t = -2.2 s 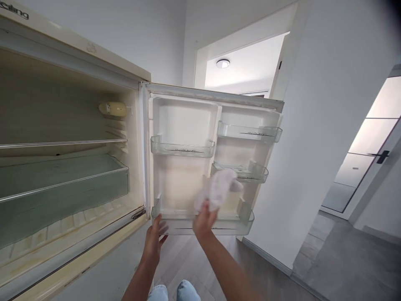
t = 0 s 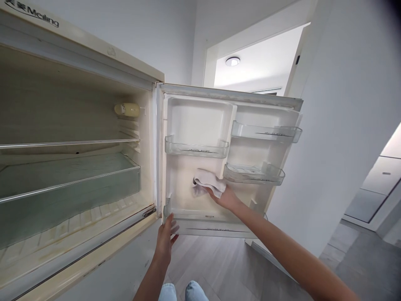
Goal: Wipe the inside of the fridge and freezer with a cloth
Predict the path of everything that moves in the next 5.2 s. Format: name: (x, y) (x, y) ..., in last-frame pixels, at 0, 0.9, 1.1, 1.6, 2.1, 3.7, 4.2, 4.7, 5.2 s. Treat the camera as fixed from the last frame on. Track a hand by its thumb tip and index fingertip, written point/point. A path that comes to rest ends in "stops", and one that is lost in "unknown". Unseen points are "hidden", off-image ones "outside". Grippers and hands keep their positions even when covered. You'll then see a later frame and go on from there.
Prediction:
white cleaning cloth: (208, 182) (246, 183) (248, 182) (230, 190) (191, 170) hidden (238, 204) (212, 205) (184, 205)
right hand: (209, 190)/(204, 185) (247, 186)/(240, 178) (248, 186)/(239, 177) (234, 193)/(224, 192) (188, 186)/(182, 175) unknown

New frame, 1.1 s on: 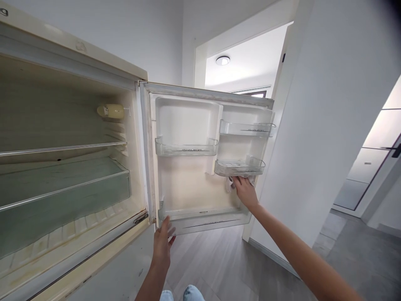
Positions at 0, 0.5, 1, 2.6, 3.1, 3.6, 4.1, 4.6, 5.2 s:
white cleaning cloth: (239, 181) (222, 189) (180, 172) hidden (230, 204) (205, 206) (175, 209) (169, 218) (198, 218)
right hand: (240, 185)/(231, 176) (226, 193)/(217, 192) (178, 189)/(171, 178) unknown

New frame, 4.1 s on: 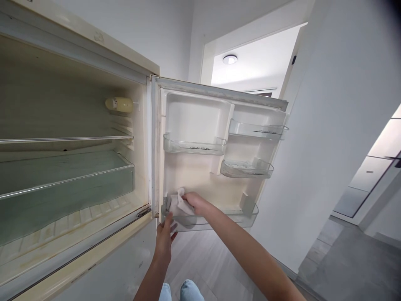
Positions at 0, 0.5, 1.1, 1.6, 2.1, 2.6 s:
white cleaning cloth: (180, 205) (174, 213) (203, 215) (239, 201) (222, 214) (177, 217)
right hand: (181, 198)/(177, 203) (170, 204)/(169, 211) (202, 211)/(206, 218) (243, 194)/(245, 198) (225, 211)/(227, 220) (180, 215)/(182, 223)

